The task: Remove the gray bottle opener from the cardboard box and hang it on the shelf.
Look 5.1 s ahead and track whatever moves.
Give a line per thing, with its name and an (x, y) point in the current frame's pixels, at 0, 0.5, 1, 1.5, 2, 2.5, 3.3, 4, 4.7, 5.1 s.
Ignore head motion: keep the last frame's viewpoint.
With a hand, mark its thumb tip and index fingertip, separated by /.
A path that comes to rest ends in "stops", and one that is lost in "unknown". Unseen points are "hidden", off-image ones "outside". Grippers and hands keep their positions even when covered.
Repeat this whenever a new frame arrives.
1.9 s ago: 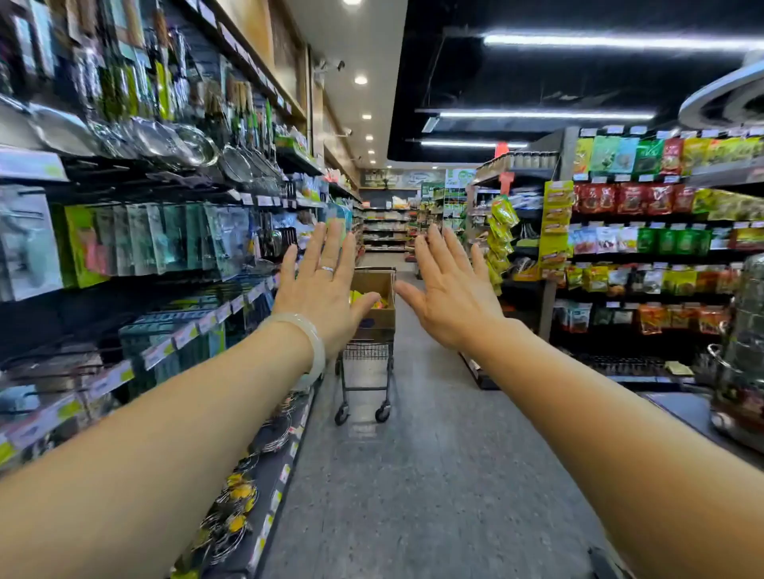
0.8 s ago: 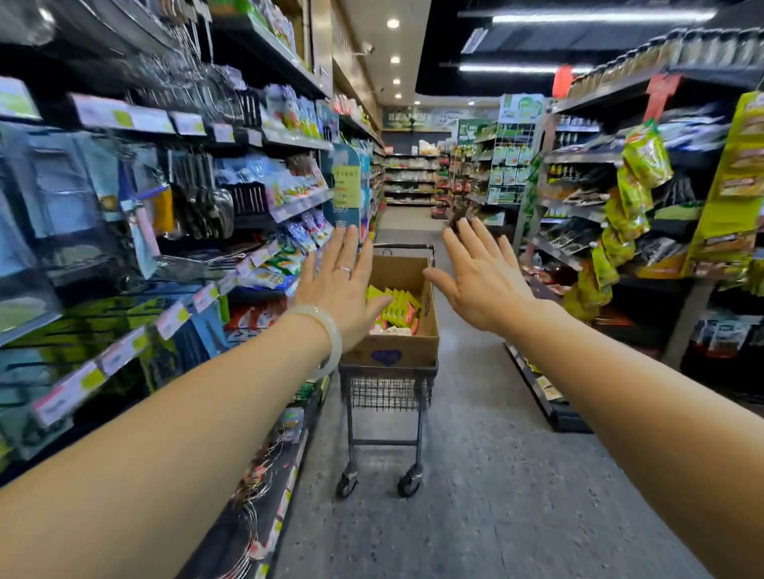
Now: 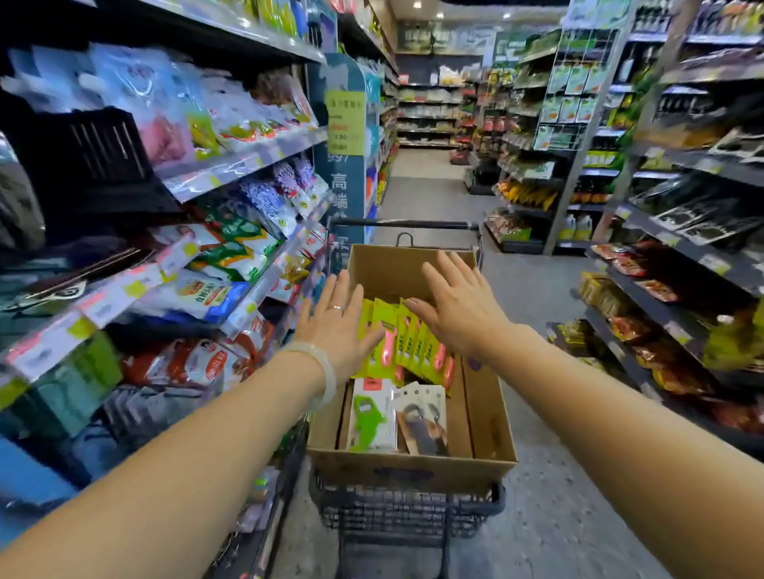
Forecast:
gray bottle opener on card: (420, 424) (420, 424) (420, 424) (419, 425) (423, 419) (414, 374) (374, 374) (374, 333) (145, 354) hidden
gray bottle opener on card: hidden hidden hidden (431, 384) (431, 384) (431, 384) (437, 423) (409, 327) (203, 309) outside
left hand: (384, 322)/(359, 276) (381, 361)/(369, 344) (377, 412)/(363, 406) (392, 409)/(381, 402) (396, 407)/(388, 406) (410, 372)/(405, 383) (383, 378)/(378, 369) (382, 336)/(374, 334) (160, 347)/(137, 352) unknown
right hand: (406, 296)/(423, 258) (400, 358)/(412, 339) (396, 409)/(403, 405) (414, 430)/(446, 400) (422, 423)/(437, 414) (416, 379)/(422, 379) (420, 437)/(435, 428) (411, 325)/(414, 320) (207, 323)/(211, 301) outside

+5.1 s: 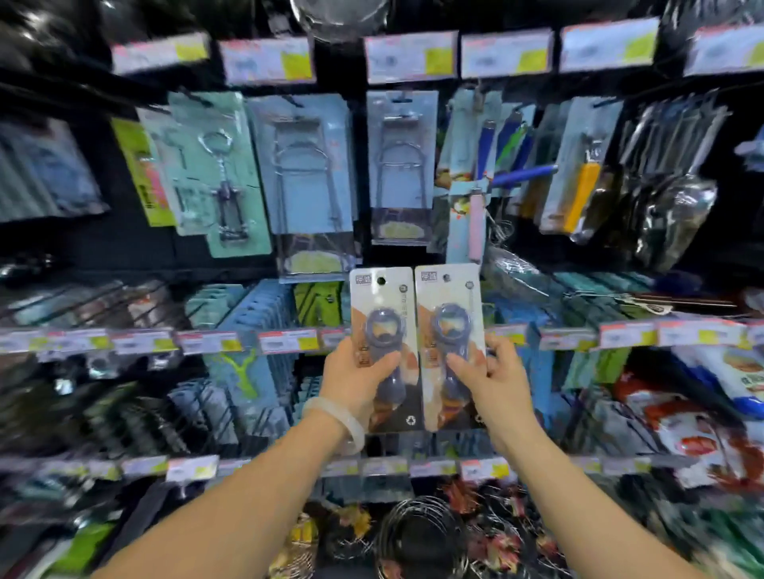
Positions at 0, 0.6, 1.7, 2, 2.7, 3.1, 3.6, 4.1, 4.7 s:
gray bottle opener on card: (386, 349) outside outside outside outside outside outside outside outside
gray bottle opener on card: (451, 346) (86, 324) outside outside outside hidden hidden hidden hidden
left hand: (397, 353)/(384, 336) outside outside outside outside outside outside (13, 196)/outside (150, 295)/(166, 244)
right hand: (449, 355)/(463, 339) (87, 336)/(120, 312) outside outside outside outside outside (16, 172)/(40, 131) (157, 283)/(179, 247)

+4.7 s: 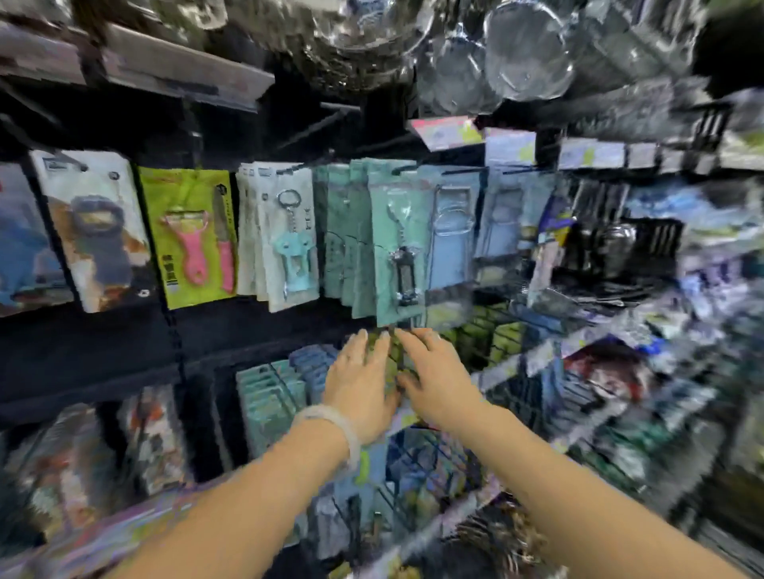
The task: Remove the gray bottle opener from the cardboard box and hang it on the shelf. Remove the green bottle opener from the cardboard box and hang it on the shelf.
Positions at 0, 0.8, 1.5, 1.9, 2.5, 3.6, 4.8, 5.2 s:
left hand: (398, 381)/(384, 321) outside outside outside outside outside outside outside
right hand: (395, 367)/(395, 321) outside outside outside outside outside outside outside

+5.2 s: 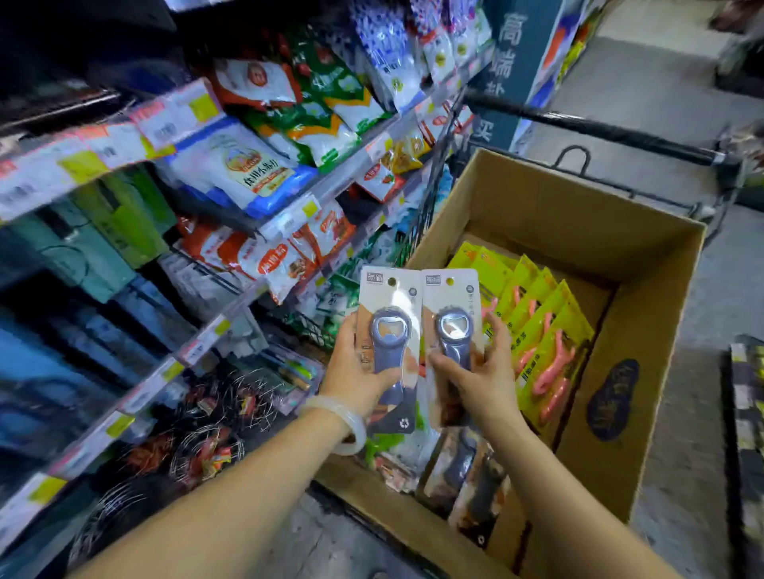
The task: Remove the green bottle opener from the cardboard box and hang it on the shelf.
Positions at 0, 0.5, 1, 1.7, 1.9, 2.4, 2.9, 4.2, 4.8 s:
gray bottle opener on card: (389, 349) outside hidden hidden hidden hidden hidden hidden hidden
gray bottle opener on card: (454, 346) (22, 466) hidden hidden hidden hidden hidden hidden hidden
left hand: (399, 366)/(364, 310) outside unknown
right hand: (430, 358)/(479, 309) outside/(10, 394) unknown

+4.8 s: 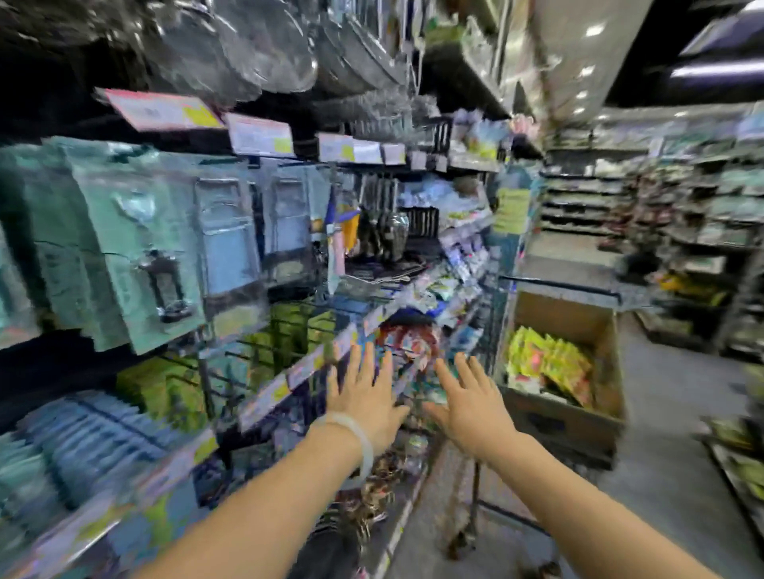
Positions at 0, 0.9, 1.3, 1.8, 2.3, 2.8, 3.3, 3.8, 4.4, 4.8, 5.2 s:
gray bottle opener on card: hidden hidden (576, 425) (576, 425) (571, 422) (545, 361) (528, 370) (528, 371) (518, 327) (461, 308) (363, 361)
gray bottle opener on card: hidden (559, 407) (559, 407) (559, 407) (559, 407) (559, 407) (559, 403) (562, 397) (545, 317) (485, 301) (399, 339)
left hand: (408, 396)/(385, 344) (571, 371)/(558, 340) (550, 362)/(539, 342) (548, 389)/(534, 376) (546, 393)/(534, 382) (557, 373)/(541, 359) (536, 379)/(526, 367) (534, 379)/(523, 368) (527, 331)/(507, 320) (469, 314)/(444, 301) (376, 367)/(333, 353)
right hand: (419, 395)/(435, 351) (595, 369)/(610, 352) (575, 363)/(587, 351) (560, 411)/(573, 405) (559, 417)/(583, 424) (546, 365)/(549, 360) (548, 408)/(566, 413) (564, 407)/(561, 405) (541, 331)/(540, 319) (478, 309)/(473, 297) (389, 346)/(382, 320)

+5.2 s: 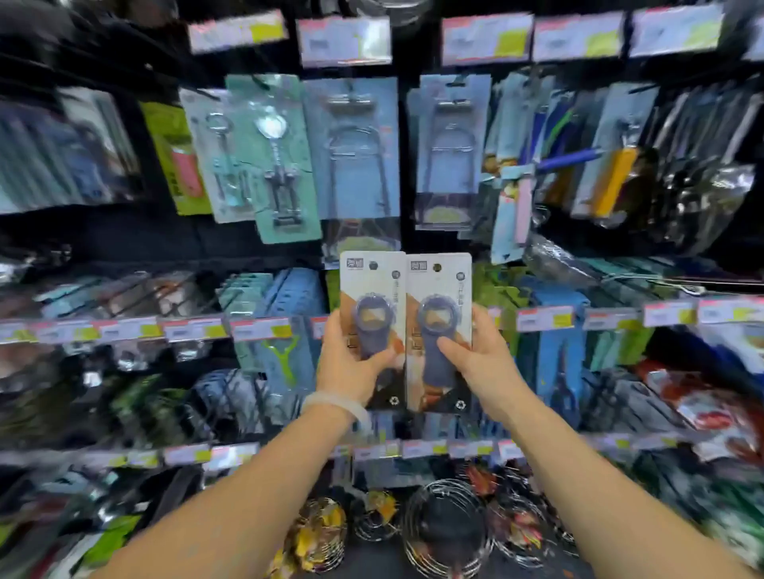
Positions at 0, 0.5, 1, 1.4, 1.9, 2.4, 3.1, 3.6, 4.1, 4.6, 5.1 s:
gray bottle opener on card: (372, 330) outside outside outside outside outside (41, 139) (45, 139) hidden hidden hidden
gray bottle opener on card: (438, 332) (66, 313) (10, 171) (28, 150) (41, 135) hidden hidden hidden hidden hidden hidden
left hand: (394, 348)/(358, 305) outside outside outside outside outside (49, 181)/(13, 131) (220, 273)/(225, 216) (485, 484)/(520, 392) outside outside
right hand: (438, 338)/(445, 301) (62, 317)/(63, 274) outside/(10, 135) (9, 143)/(37, 112) (31, 146)/(79, 133) outside (51, 148)/(74, 107) (216, 262)/(248, 219) (533, 511)/(631, 488) outside outside

